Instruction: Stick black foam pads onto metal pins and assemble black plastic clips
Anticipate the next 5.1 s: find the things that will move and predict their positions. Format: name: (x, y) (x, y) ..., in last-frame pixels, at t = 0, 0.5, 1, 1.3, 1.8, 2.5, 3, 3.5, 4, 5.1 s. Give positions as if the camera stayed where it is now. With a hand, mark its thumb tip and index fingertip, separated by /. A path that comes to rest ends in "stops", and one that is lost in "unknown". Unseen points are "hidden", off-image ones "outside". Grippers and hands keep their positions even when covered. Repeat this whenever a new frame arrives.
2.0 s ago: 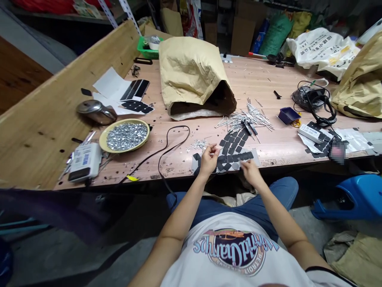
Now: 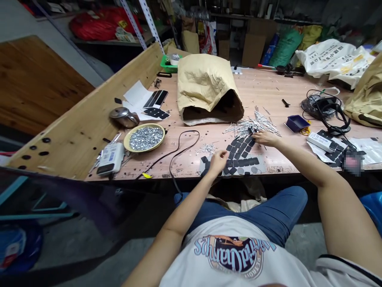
left hand: (230, 153)/(229, 154) (218, 145)/(218, 146) (234, 154)/(227, 150) (236, 159)/(229, 153) (236, 161)/(230, 155) (235, 165)/(233, 159) (237, 169)/(236, 162) (235, 160)/(232, 154) (227, 156)/(226, 156) (240, 161)/(240, 164)
right hand: (257, 142)/(255, 146) (246, 142)/(238, 143) (236, 160)/(234, 161) (236, 165)/(235, 167) (236, 167)/(236, 168) (236, 177)/(235, 170) (243, 180)/(236, 176) (249, 169)/(244, 164) (250, 172)/(247, 171) (242, 181)/(238, 171)

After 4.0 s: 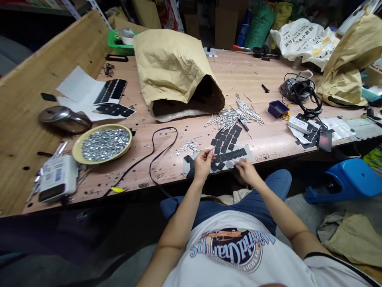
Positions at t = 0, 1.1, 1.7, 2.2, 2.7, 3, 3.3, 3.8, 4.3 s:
left hand: (213, 150)/(212, 150) (228, 153)/(228, 157) (221, 152)/(221, 150) (220, 152)/(221, 151) (214, 151)/(214, 151) (208, 150)/(209, 150) (215, 151)/(217, 150) (213, 150)/(214, 151) (218, 147)/(220, 147)
right hand: (239, 162)/(236, 161) (232, 174)/(227, 164) (245, 166)/(240, 161) (239, 168)/(234, 163) (237, 165)/(234, 159) (231, 165)/(226, 159) (236, 156)/(230, 150) (243, 148)/(236, 147) (235, 153)/(227, 149)

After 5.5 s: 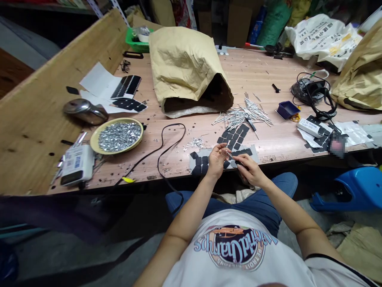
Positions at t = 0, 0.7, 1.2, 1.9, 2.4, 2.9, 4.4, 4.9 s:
slim black plastic clip: (238, 163) (240, 165) (240, 165) (240, 171) (240, 178) (241, 183) hidden hidden
thin metal pin: hidden hidden hidden hidden hidden hidden (245, 128) (237, 144)
left hand: (225, 149)/(225, 145) (228, 150)/(226, 149) (229, 149)/(229, 150) (229, 152)/(228, 155) (228, 158)/(229, 160) (227, 161)/(227, 162) (194, 133)/(197, 133) (202, 134)/(203, 134)
right hand: (238, 166)/(230, 158) (238, 166)/(230, 159) (238, 166)/(231, 159) (237, 168)/(231, 162) (236, 171)/(227, 164) (235, 175)/(226, 168) (243, 133)/(240, 134) (234, 146)/(235, 147)

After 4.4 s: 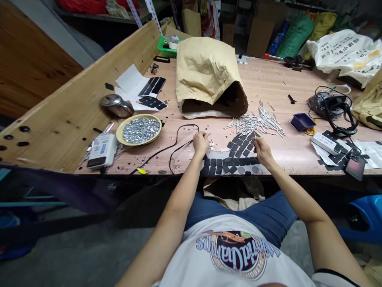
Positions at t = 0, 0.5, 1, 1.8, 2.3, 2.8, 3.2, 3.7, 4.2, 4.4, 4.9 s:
thin metal pin: (255, 137) (246, 152) (234, 156) (235, 158) (234, 160) (235, 160) (235, 160) (233, 160) (255, 143) hidden hidden
left hand: (205, 136)/(208, 136) (213, 137)/(214, 137) (233, 151)/(229, 153) (233, 157)/(233, 157) (234, 159)/(233, 161) (235, 160)/(233, 161) (235, 159)/(233, 153) (232, 156)/(230, 160) (230, 154)/(231, 151) (227, 153)/(228, 153) (226, 154)/(228, 155)
right hand: (254, 142)/(250, 142) (244, 153)/(243, 155) (235, 158)/(233, 159) (234, 161)/(235, 166) (233, 162)/(235, 168) (234, 162)/(236, 168) (236, 161)/(237, 166) (236, 170)/(230, 162) (254, 150)/(250, 144) (260, 140)/(256, 137) (257, 144)/(252, 140)

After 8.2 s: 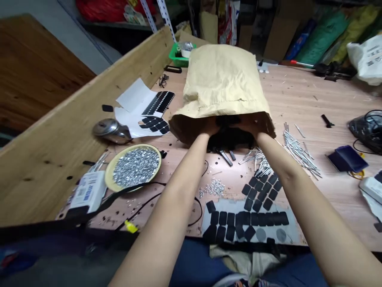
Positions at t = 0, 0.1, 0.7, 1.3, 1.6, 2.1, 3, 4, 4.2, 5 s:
brown paper sack: (223, 92) (222, 93) (229, 129) stops
handful of black plastic clips: hidden hidden hidden (277, 196) (266, 210) (265, 214) (206, 209) (219, 193) (214, 199) (243, 223)
heap of black plastic clips: (230, 142) (228, 149) (237, 172) (225, 169) stops
left hand: (223, 123)/(220, 114) (221, 134)/(219, 126) (239, 140)/(238, 136) (257, 203)/(270, 191) (251, 205)/(262, 192) (240, 202)/(243, 186) (218, 205)/(219, 201) (227, 198)/(220, 189) (227, 199)/(220, 192) (252, 227)/(245, 212)

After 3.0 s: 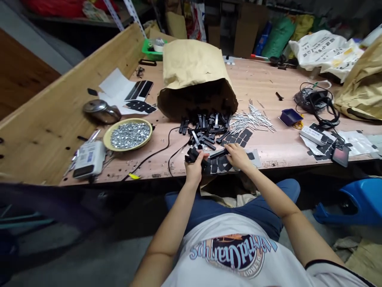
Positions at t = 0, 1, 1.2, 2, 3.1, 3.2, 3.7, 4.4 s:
handful of black plastic clips: (195, 156) (203, 144) (200, 149) (222, 157) (216, 153) (218, 152) (220, 149) (219, 148)
left hand: (204, 151)/(204, 152) (209, 143)/(204, 142) (209, 144)/(204, 144) (229, 159)/(223, 151) (230, 154)/(223, 149) (230, 154)/(225, 150) (220, 149)/(222, 148) (229, 148)/(226, 147)
right hand: (224, 155)/(220, 148) (216, 145)/(212, 141) (214, 147)/(208, 144) (228, 148)/(223, 143) (227, 161)/(224, 150) (227, 162)/(224, 151) (222, 158)/(222, 146) (221, 150)/(225, 138)

